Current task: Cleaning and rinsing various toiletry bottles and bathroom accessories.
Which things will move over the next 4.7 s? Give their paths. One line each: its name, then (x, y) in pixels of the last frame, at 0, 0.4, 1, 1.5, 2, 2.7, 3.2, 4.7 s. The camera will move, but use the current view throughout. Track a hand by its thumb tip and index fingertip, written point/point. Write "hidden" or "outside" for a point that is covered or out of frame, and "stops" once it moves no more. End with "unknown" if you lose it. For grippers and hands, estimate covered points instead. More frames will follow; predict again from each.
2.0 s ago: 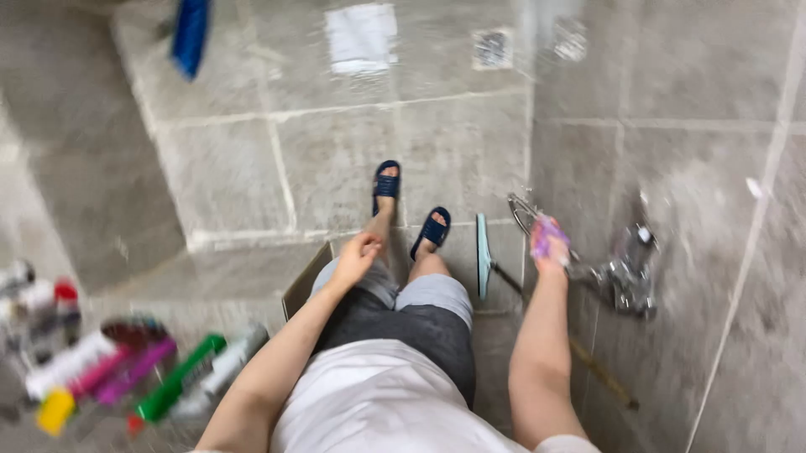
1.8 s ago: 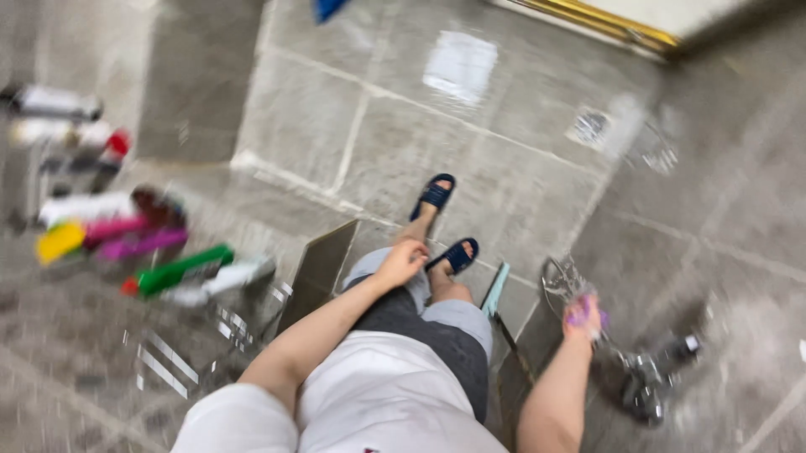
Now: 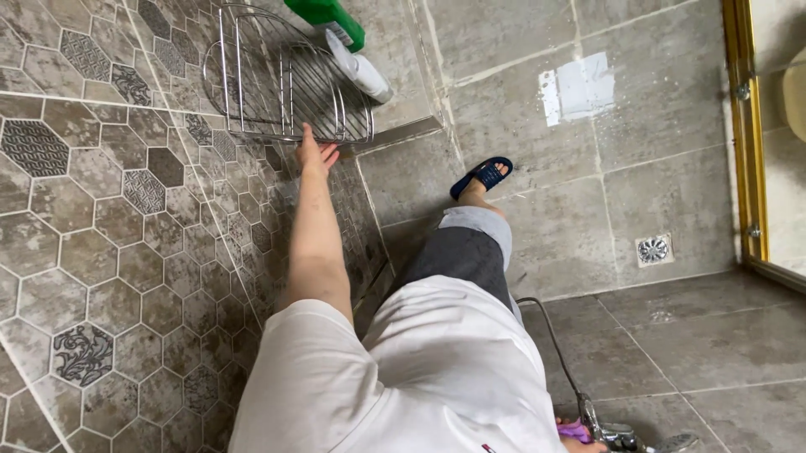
purple cleaning cloth: (576, 433) (582, 385) (677, 247) (706, 171) (803, 44) outside outside outside
chrome wire corner rack: (287, 82) (293, 96) (318, 165) (346, 194) (422, 160) outside outside outside
left hand: (305, 119)/(320, 133) (312, 143)/(325, 147) (342, 211)/(347, 209) (349, 243)/(353, 249) (416, 211)/(421, 224) outside outside outside
right hand: (583, 441)/(570, 438) (605, 374)/(592, 378) (682, 220)/(668, 245) (704, 147)/(698, 177) (793, 26)/(792, 60) outside outside outside

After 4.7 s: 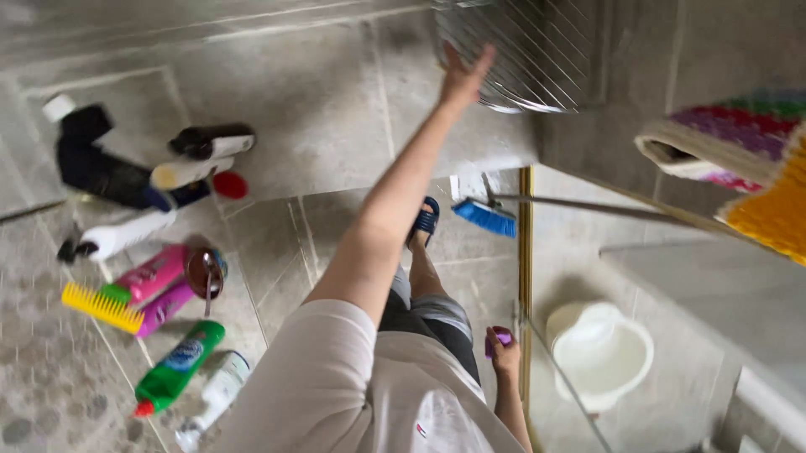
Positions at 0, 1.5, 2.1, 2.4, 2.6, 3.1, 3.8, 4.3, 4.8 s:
purple cleaning cloth: (497, 341) (248, 287) (295, 269) (322, 256) (352, 245) (451, 246) (407, 218) (324, 377) (336, 448)
chrome wire corner rack: (516, 53) (511, 29) (511, 29) (511, 29) (511, 29) (511, 29) (511, 29) (511, 29) hidden
white pump bottle: (123, 234) (103, 235) (14, 250) (42, 236) (155, 183) (389, 88) (343, 191) (277, 400) outside
left hand: (489, 46)/(442, 38) (63, 258)/(21, 258) outside outside (36, 229)/(48, 221) (235, 65)/(270, 85) (137, 366)/(118, 382) outside outside
right hand: (488, 326)/(492, 326) (239, 300)/(245, 287) (280, 275)/(290, 267) (304, 261)/(318, 255) (342, 250)/(349, 239) (441, 230)/(446, 233) (408, 183)/(384, 177) (295, 378)/(295, 367) outside

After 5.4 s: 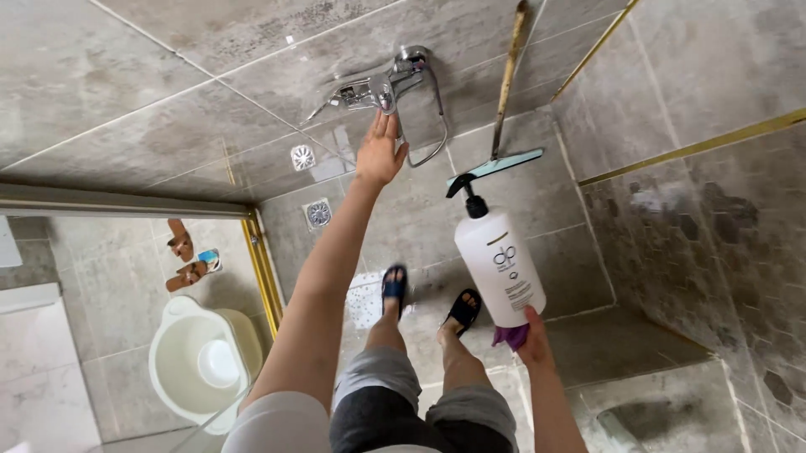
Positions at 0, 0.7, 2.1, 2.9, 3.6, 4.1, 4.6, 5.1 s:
purple cleaning cloth: (511, 335) (431, 266) (408, 261) (419, 263) (411, 242) (424, 259) (446, 259) (451, 212)
white pump bottle: (499, 264) (442, 207) (415, 204) (418, 205) (418, 183) (422, 206) (417, 203) (440, 195)
chrome faucet lever: (383, 94) (375, 73) (379, 91) stops
left hand: (404, 146)/(392, 113) (414, 113)/(405, 99) (394, 179)/(395, 177) (407, 158)/(412, 159) (429, 190)/(421, 161) (419, 164)/(414, 157) (420, 174)/(420, 179) (437, 208)/(446, 180)
right hand: (526, 305)/(514, 295) (447, 248)/(446, 244) (411, 243)/(413, 240) (415, 248)/(420, 244) (403, 228)/(418, 224) (419, 246)/(425, 240) (432, 252)/(444, 244) (448, 209)/(462, 198)

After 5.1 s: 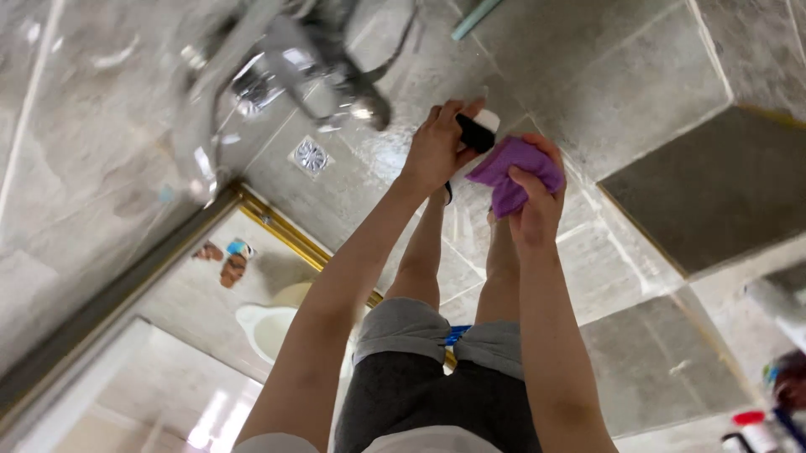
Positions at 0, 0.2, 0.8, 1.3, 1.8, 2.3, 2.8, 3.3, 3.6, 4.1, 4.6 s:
purple cleaning cloth: (516, 174) (582, 223) (708, 378) outside outside outside outside stops
white pump bottle: (476, 128) (520, 179) (724, 333) (783, 360) outside (797, 372) (790, 372) (800, 380) stops
left hand: (478, 151)/(477, 99) (514, 204)/(537, 156) (696, 345)/(717, 358) (752, 367)/(762, 379) outside/(798, 384) outside/(792, 366) (804, 379)/(786, 365) outside/(793, 371) outside/(790, 373) outside/(789, 373) outside/(796, 374)
right hand: (510, 174)/(525, 139) (591, 222)/(608, 191) (740, 368)/(712, 367) outside outside outside outside outside outside outside outside

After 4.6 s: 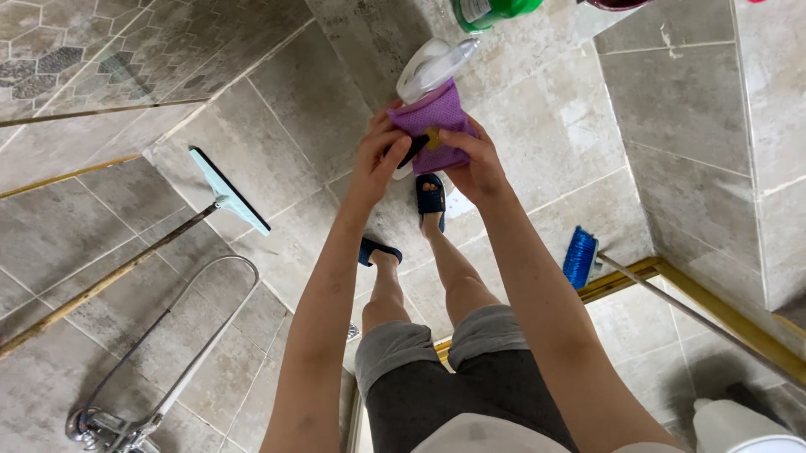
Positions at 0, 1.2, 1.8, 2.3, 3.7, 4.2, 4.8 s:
purple cleaning cloth: (432, 128) (227, 328) (212, 376) (215, 342) (252, 363) (201, 341) (214, 359)
white pump bottle: (405, 154) (219, 373) (226, 401) (221, 372) (204, 389) (235, 374) (260, 356)
left hand: (406, 140)/(415, 136) (237, 377)/(197, 377) (234, 410)/(212, 411) (226, 400)/(203, 383) (187, 397)/(166, 378) (248, 372)/(206, 370) (266, 360)/(236, 357)
right hand: (445, 132)/(434, 108) (224, 330)/(222, 321) (201, 382)/(213, 374) (213, 351)/(221, 337) (253, 400)/(248, 352) (195, 366)/(210, 341) (221, 376)/(214, 351)

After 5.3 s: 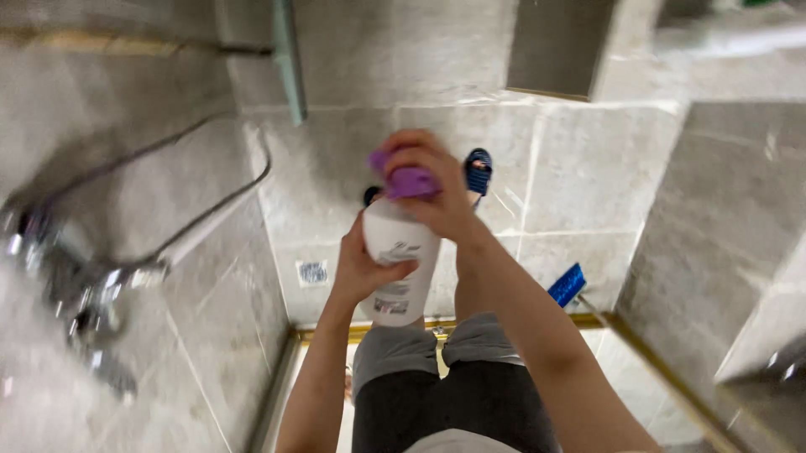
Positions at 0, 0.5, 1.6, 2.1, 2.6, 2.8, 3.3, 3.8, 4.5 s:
purple cleaning cloth: (405, 176) (533, 171) (725, 182) (725, 220) outside outside (621, 195) (500, 188) (615, 168)
white pump bottle: (399, 258) (512, 199) outside outside outside outside outside hidden hidden
magenta shampoo bottle: hidden hidden outside outside outside (780, 201) (547, 151) (458, 205) (646, 142)
left hand: (416, 262)/(392, 205) (523, 221)/(505, 172) (632, 120)/(635, 109) outside outside outside (539, 113)/(548, 108) (425, 138)/(442, 130) (690, 162)/(674, 113)
right hand: (400, 182)/(404, 163) (540, 173)/(514, 159) (740, 199)/(726, 181) (746, 235)/(728, 209) outside outside (588, 193)/(651, 150) (494, 217)/(493, 143) (610, 166)/(596, 158)

